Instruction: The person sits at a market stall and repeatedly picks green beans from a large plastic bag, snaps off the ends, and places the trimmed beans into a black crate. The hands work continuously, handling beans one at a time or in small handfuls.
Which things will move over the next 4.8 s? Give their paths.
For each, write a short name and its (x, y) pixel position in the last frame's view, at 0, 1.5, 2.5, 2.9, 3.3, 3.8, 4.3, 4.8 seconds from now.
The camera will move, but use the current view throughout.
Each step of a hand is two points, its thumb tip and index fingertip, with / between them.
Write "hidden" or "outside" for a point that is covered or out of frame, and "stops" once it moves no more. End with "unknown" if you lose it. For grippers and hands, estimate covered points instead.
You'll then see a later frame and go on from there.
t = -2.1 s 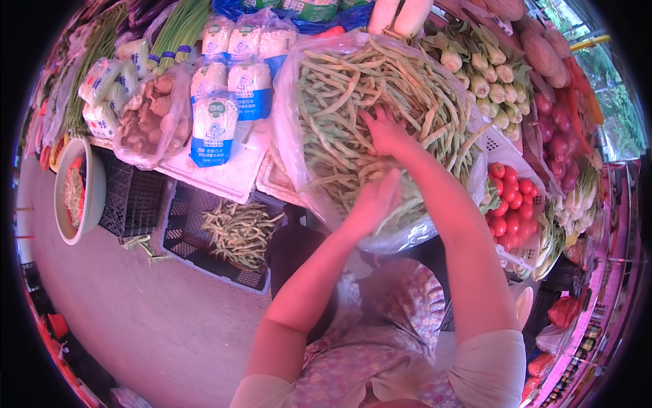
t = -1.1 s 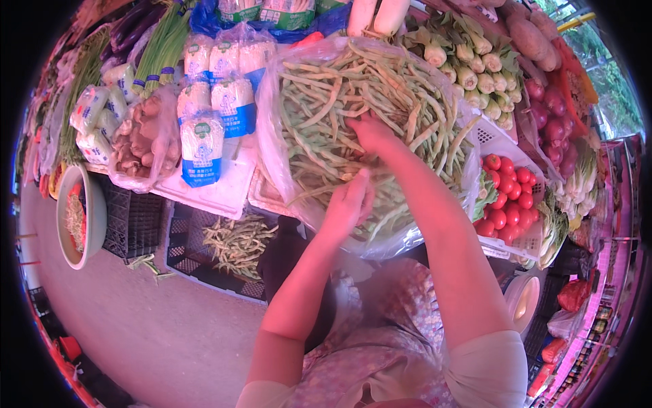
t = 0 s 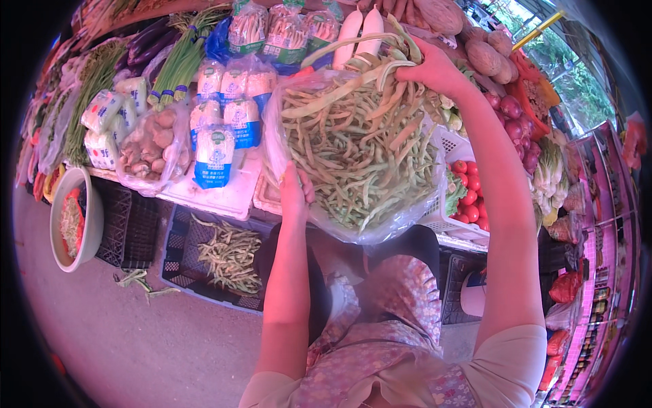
bunch of green beans: hidden hidden (365, 196) (353, 228) (354, 226) (354, 215) (339, 224) (347, 235)
left hand: (288, 162)/(301, 180) (342, 196)/(349, 211) (372, 192)/(377, 187) (354, 210)/(356, 219) (358, 206)/(366, 212) (355, 196)/(359, 199) (345, 206)/(348, 210) (360, 228)/(358, 226)
right hand: (393, 76)/(390, 47) (393, 134)/(390, 140) (393, 181)/(392, 176) (370, 195)/(370, 188) (370, 163)/(374, 160) (378, 199)/(378, 191) (372, 222)/(375, 219) (366, 215)/(364, 216)

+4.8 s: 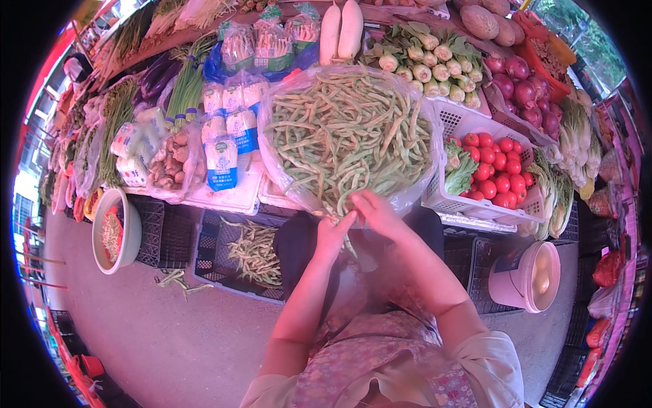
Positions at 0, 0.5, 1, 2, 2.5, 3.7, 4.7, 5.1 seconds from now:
bunch of green beans: (339, 220) (334, 238) (348, 217) (347, 220) (343, 221) (359, 220) (364, 195) (360, 204)
left hand: (351, 212)/(351, 211) (338, 221)/(341, 222) (366, 210)/(363, 200) (363, 217)/(360, 209) (352, 215)/(355, 216) (369, 218)/(371, 217) (376, 191)/(374, 176) (366, 196)/(371, 193)
right hand: (355, 198)/(357, 201) (386, 164)/(389, 166) (360, 176)/(360, 184) (369, 221)/(376, 221) (377, 130)/(379, 132) (428, 140)/(426, 136) (392, 179)/(384, 177) (385, 152)/(387, 159)

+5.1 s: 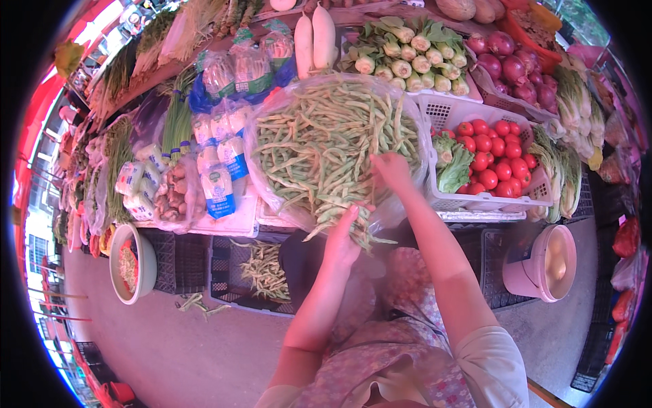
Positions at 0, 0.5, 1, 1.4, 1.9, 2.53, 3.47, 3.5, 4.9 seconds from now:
bunch of green beans: (348, 217) (351, 223) (353, 236) (351, 236) (347, 231) (343, 222) (341, 225) (340, 226) (338, 236)
left hand: (352, 209)/(358, 204) (360, 219)/(372, 214) (364, 237)/(365, 225) (353, 229)/(361, 224) (354, 230)/(358, 219) (355, 225)/(354, 216) (353, 223)/(357, 218) (352, 224)/(356, 217) (352, 234)/(353, 224)
right hand: (373, 158)/(376, 165) (396, 192)/(395, 190) (373, 234)/(372, 221) (370, 169)/(364, 159) (377, 177)/(376, 167) (351, 184)/(362, 186) (379, 191)/(379, 194) (377, 194)/(377, 196) (370, 229)/(370, 222)

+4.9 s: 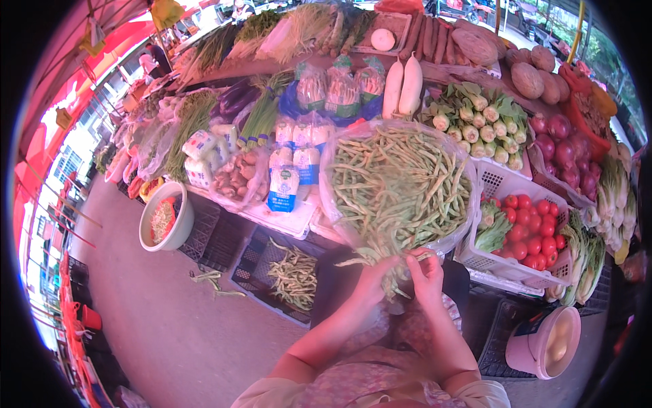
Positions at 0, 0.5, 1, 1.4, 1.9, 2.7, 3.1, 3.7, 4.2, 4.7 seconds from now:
bunch of green beans: (381, 259) (376, 265) (304, 273) (291, 271) hidden hidden hidden hidden hidden hidden
bunch of green beans: hidden hidden hidden hidden hidden (402, 209) (391, 200) (389, 198) (392, 202) (389, 214)
left hand: (394, 260)/(397, 253) (387, 263)/(390, 253) (299, 264)/(307, 260) (271, 263)/(280, 264) (331, 233)/(337, 231) (398, 208)/(406, 205) (397, 211)/(396, 204) stops
right hand: (411, 259)/(413, 253) (405, 263)/(401, 256) (322, 267)/(317, 262) (309, 271)/(306, 264) (392, 211)/(392, 205) (404, 224)/(409, 227) (418, 185)/(420, 178) (415, 184)/(423, 180) (400, 212)/(406, 217) (397, 195)/(406, 198)

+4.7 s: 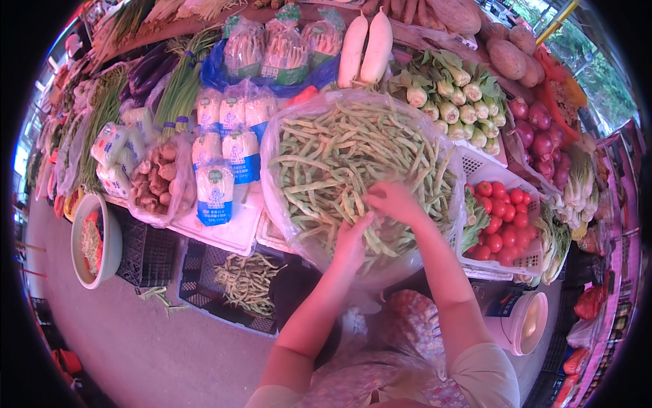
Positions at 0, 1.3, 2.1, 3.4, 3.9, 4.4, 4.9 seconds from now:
bunch of green beans: (361, 222) (358, 227) (356, 224) (356, 228) (348, 226) (350, 231) (348, 236)
left hand: (370, 214)/(370, 207) (367, 216)/(365, 205) (365, 215)/(364, 211) (367, 220)/(363, 209) (357, 217)/(353, 207) (346, 221)/(343, 212) (343, 222)/(336, 211)
right hand: (368, 195)/(375, 194) (374, 193)/(379, 196) (386, 219)/(388, 212) (373, 215)/(368, 209) (348, 170)/(354, 158) (372, 213)/(361, 193) (367, 198)/(369, 189)

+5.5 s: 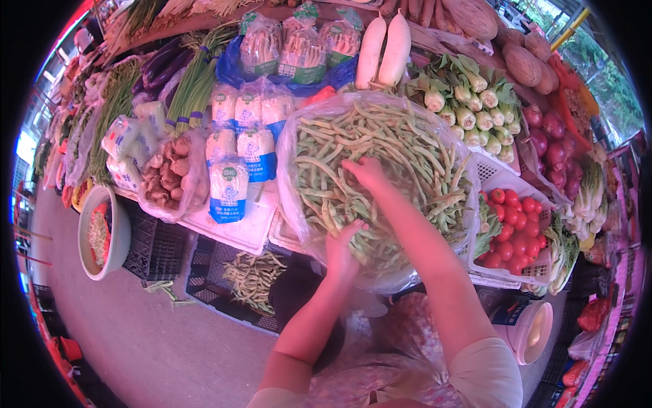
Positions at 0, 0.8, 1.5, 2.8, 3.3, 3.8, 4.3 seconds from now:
bunch of green beans: (354, 235) (356, 236) (357, 238) (378, 260) (386, 290) (258, 300) hidden
left hand: (358, 223)/(354, 213) (363, 225)/(359, 215) (363, 227)/(359, 216) (370, 243)/(379, 227) (378, 282)/(380, 258) (230, 304)/(242, 286) (276, 281)/(290, 271)
right hand: (342, 161)/(348, 173) (370, 157)/(372, 166) (385, 145)/(384, 137) (433, 208)/(425, 199) (430, 258)/(415, 257) (275, 311)/(271, 296) (384, 249)/(390, 237)

